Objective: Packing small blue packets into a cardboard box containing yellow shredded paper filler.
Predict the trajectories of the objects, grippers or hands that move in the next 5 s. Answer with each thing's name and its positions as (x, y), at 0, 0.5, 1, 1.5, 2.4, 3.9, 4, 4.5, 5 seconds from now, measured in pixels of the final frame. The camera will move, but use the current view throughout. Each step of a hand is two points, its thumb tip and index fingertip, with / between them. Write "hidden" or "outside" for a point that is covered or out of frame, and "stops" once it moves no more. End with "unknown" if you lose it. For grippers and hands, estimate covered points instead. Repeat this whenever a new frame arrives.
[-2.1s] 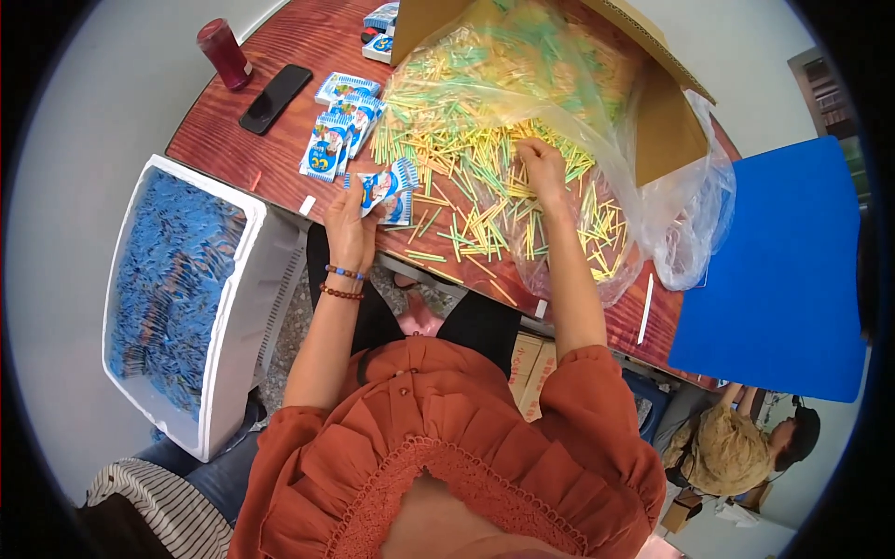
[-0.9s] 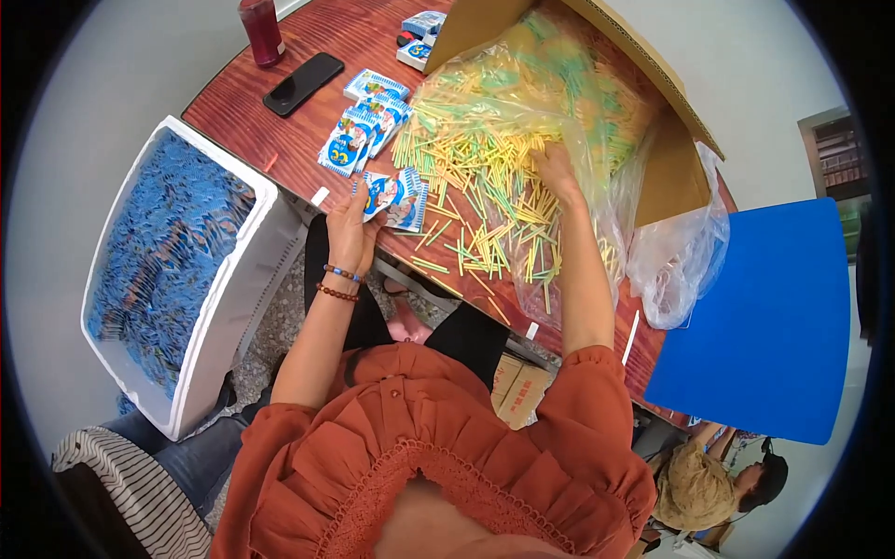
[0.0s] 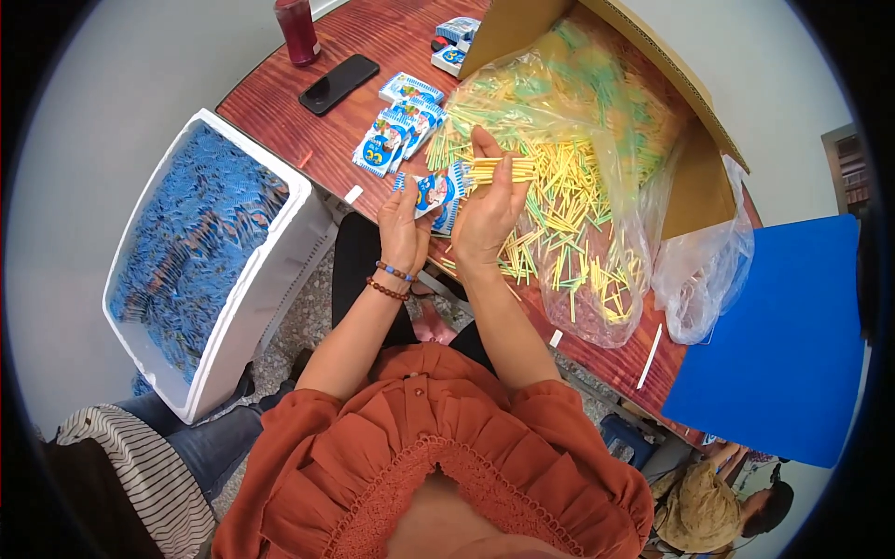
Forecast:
blue and white candy packet: (435, 189) (431, 187) (437, 169) (434, 161) (381, 153) stops
blue and white candy packet: (443, 219) (443, 219) (443, 219) (443, 219) (443, 219) (424, 196) stops
bunch of yellow candy sticks: (501, 170) (482, 172) (459, 154) hidden hidden hidden hidden hidden hidden
left hand: (409, 177)/(426, 184) (400, 174)/(418, 176) (407, 162)/(428, 156) (406, 160)/(423, 149) (356, 165)/(355, 158) (406, 180)/(419, 183) (407, 179)/(420, 185) (411, 181)/(426, 193) (407, 186)/(423, 195)
right hand: (510, 159)/(499, 144) (482, 161)/(475, 141) (485, 143)/(464, 120) (487, 126)/(476, 95) (408, 142)/(421, 149) (468, 184)/(460, 182) (471, 196)/(463, 187) (545, 163)/(542, 166) (556, 157)/(565, 152)

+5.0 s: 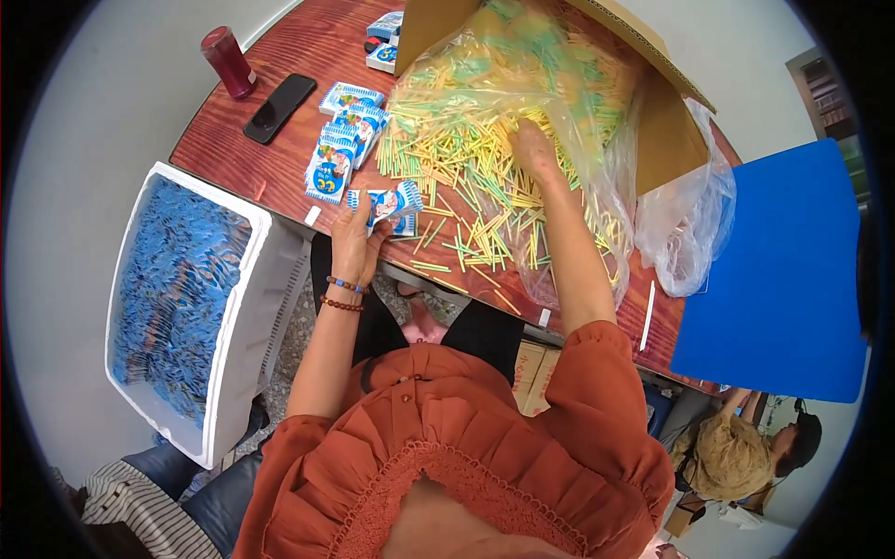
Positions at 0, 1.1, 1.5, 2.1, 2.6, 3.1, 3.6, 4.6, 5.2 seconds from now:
blue and white candy packet: (389, 203) (423, 191) (413, 192) (414, 187) (387, 177) (331, 167) (326, 179) stops
blue and white candy packet: (400, 225) (400, 225) (400, 225) (400, 225) (400, 225) (400, 225) (360, 217) (393, 206) (394, 203)
bunch of yellow candy sticks: (517, 133) (485, 158) (457, 172) hidden hidden hidden hidden hidden hidden
left hand: (362, 196)/(381, 201) (394, 180)/(412, 187) (386, 181)/(406, 181) (387, 177)/(409, 173) (358, 175)/(375, 165) (305, 194)/(313, 181) (314, 194)/(310, 185) (383, 193)/(385, 184) (375, 191)/(386, 196)
right hand: (512, 134)/(521, 127) (491, 147)/(474, 145) (451, 165)/(440, 146) (446, 163)/(435, 137) (424, 158)/(416, 140) (355, 154)/(352, 146) (396, 196)/(402, 182) (415, 198)/(412, 192) (443, 187)/(433, 182)

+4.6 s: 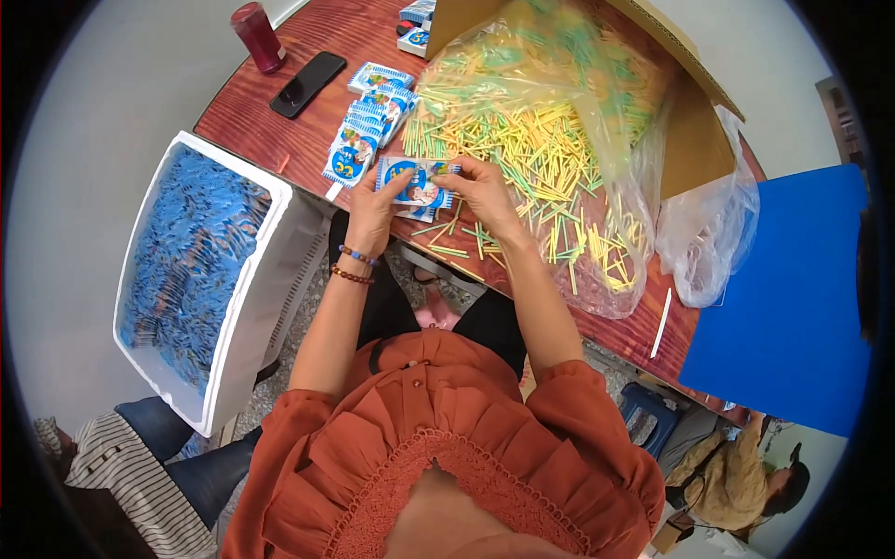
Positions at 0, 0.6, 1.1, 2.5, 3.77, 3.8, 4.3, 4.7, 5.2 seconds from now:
blue and white candy packet: (417, 182) (418, 179) (422, 181) (418, 176) (424, 170) (424, 169) (421, 173) (400, 165) (359, 160)
bunch of yellow candy sticks: hidden hidden (548, 133) (490, 140) hidden hidden hidden hidden hidden
few yellow candy sticks: hidden hidden hidden hidden hidden hidden (535, 146) (426, 142) hidden
left hand: (408, 172)/(410, 164) (400, 170)/(411, 176) (399, 173)/(411, 183) (400, 170)/(416, 172) (405, 166)/(420, 163) (403, 166)/(418, 164) (402, 167)/(420, 166) (383, 166)/(400, 159) (340, 165)/(353, 150)
right hand: (440, 180)/(437, 174) (469, 171)/(459, 166) (538, 130)/(543, 131) (487, 133)/(472, 127) (521, 169)/(528, 168) (520, 169)/(527, 169) (536, 142)/(537, 148) (436, 143)/(437, 138) (382, 136)/(380, 131)

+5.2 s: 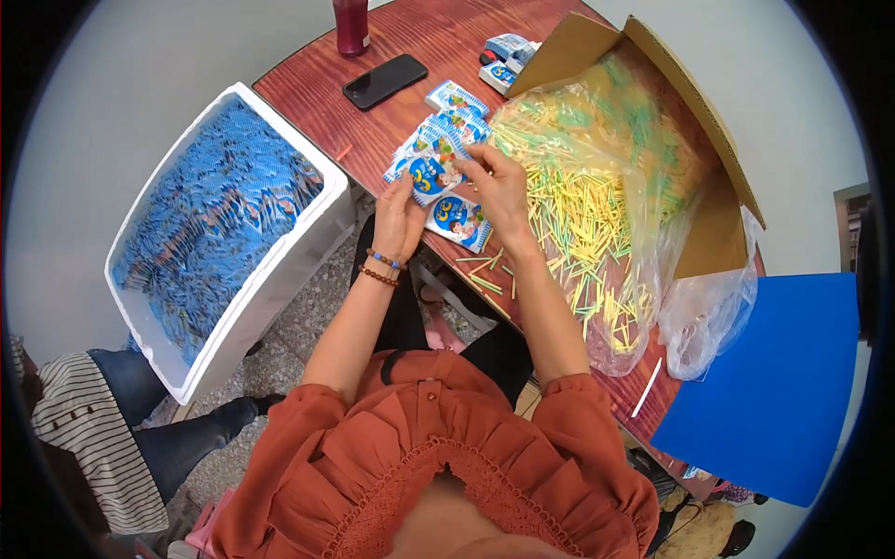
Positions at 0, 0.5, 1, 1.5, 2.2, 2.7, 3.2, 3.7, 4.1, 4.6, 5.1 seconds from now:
blue and white candy packet: (459, 221) (458, 216) (467, 209) (488, 216) (492, 217) (474, 212) (475, 211) (482, 211) (492, 214) (483, 208) (521, 217)
bunch of yellow candy sticks: hidden hidden hidden hidden hidden hidden (603, 193) (608, 200) (589, 211) (715, 316) (665, 275)
left hand: (408, 169)/(423, 159) (401, 167)/(404, 162) (460, 178)/(459, 172) (482, 197)/(484, 200) (478, 196)/(484, 213) (460, 193)/(468, 209) (459, 194)/(466, 207) (465, 195)/(471, 211) (477, 198)/(484, 211) (472, 195)/(481, 204) (501, 204)/(510, 217)
right hand: (462, 156)/(459, 150) (473, 196)/(484, 185) (498, 198)/(496, 199) (510, 216)/(506, 218) (516, 239)/(513, 222) (594, 179)/(598, 176) (596, 191)/(600, 189) (603, 194)/(597, 199) (589, 206)/(578, 207) (715, 315)/(708, 315) (671, 267)/(656, 253)

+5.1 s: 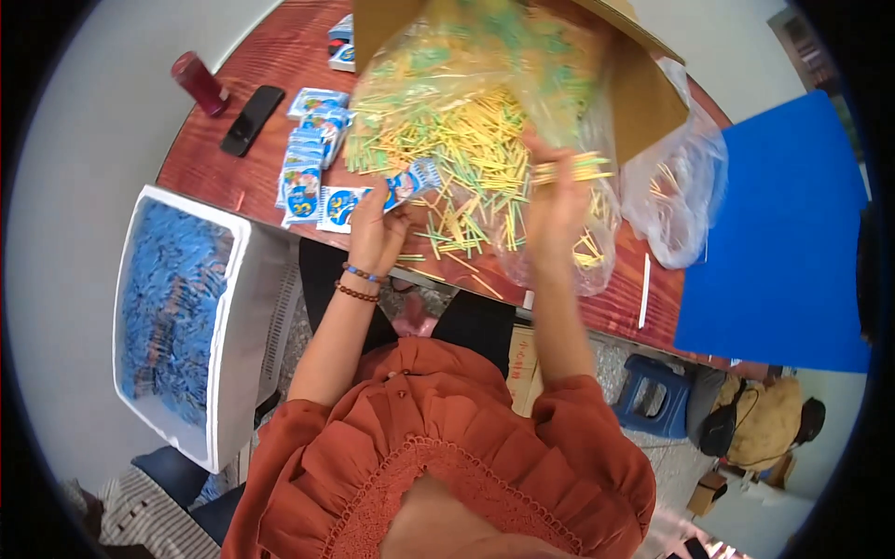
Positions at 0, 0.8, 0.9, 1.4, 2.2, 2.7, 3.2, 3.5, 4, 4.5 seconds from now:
blue and white candy packet: (407, 183) (351, 194) (344, 194) (340, 181) (337, 189) (318, 189) (280, 170) (262, 183) (290, 190) (292, 197)
bunch of yellow candy sticks: (571, 168) (396, 165) hidden hidden hidden hidden hidden hidden hidden hidden
left hand: (375, 182)/(390, 189) (332, 187)/(353, 182) (330, 185)/(351, 179) (322, 185)/(341, 180) (323, 189)/(338, 187) (306, 191)/(322, 176) (282, 183)/(296, 162) (269, 190)/(282, 167) (277, 211)/(276, 203) (305, 202)/(311, 196)
right hand: (573, 155)/(548, 148) (385, 155)/(371, 141) (373, 160)/(365, 142) (436, 155)/(436, 151) (425, 147)/(425, 149) (361, 162)/(363, 143) (307, 174)/(312, 154) (292, 156)/(292, 150) (317, 167)/(319, 164) (365, 198)/(376, 190)

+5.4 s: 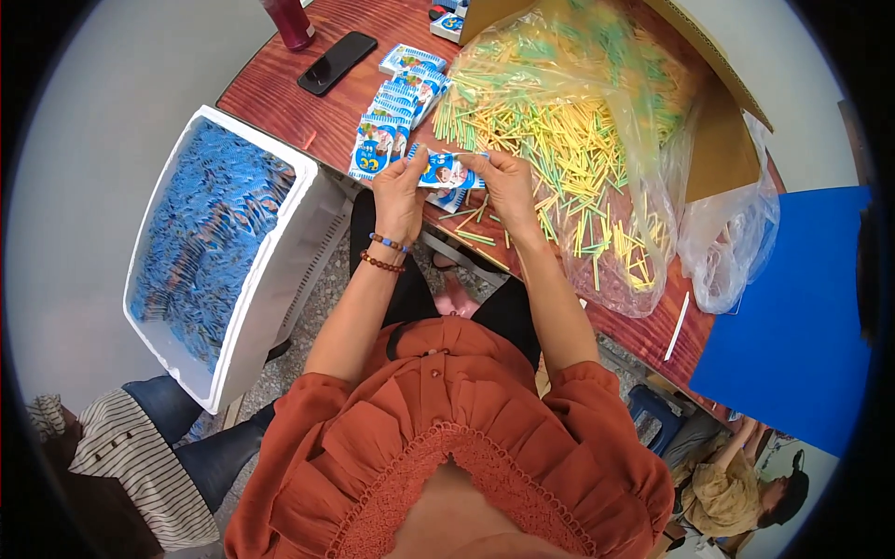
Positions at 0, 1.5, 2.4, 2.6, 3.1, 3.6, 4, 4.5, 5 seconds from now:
blue and white candy packet: (446, 170) (439, 175) (499, 139) (543, 158) (493, 129) (475, 133) (469, 145) (477, 141) (465, 136)
bunch of yellow candy sticks: hidden (574, 173) (547, 187) (521, 197) (550, 164) (569, 156) (521, 125) (495, 132) hidden
left hand: (421, 150)/(431, 158) (429, 162)/(442, 176) (480, 123)/(494, 130) (529, 129)/(533, 143) (474, 122)/(497, 126) (445, 129)/(464, 124) (441, 132)/(461, 130) (444, 135)/(462, 124) (434, 133)/(447, 119)
right hand: (467, 160)/(466, 169) (575, 171)/(579, 162) (545, 178)/(540, 180) (512, 192)/(505, 196) (543, 150)/(530, 150) (563, 142)/(537, 141) (514, 116)/(497, 104) (511, 112)/(498, 87) (506, 116)/(507, 98)

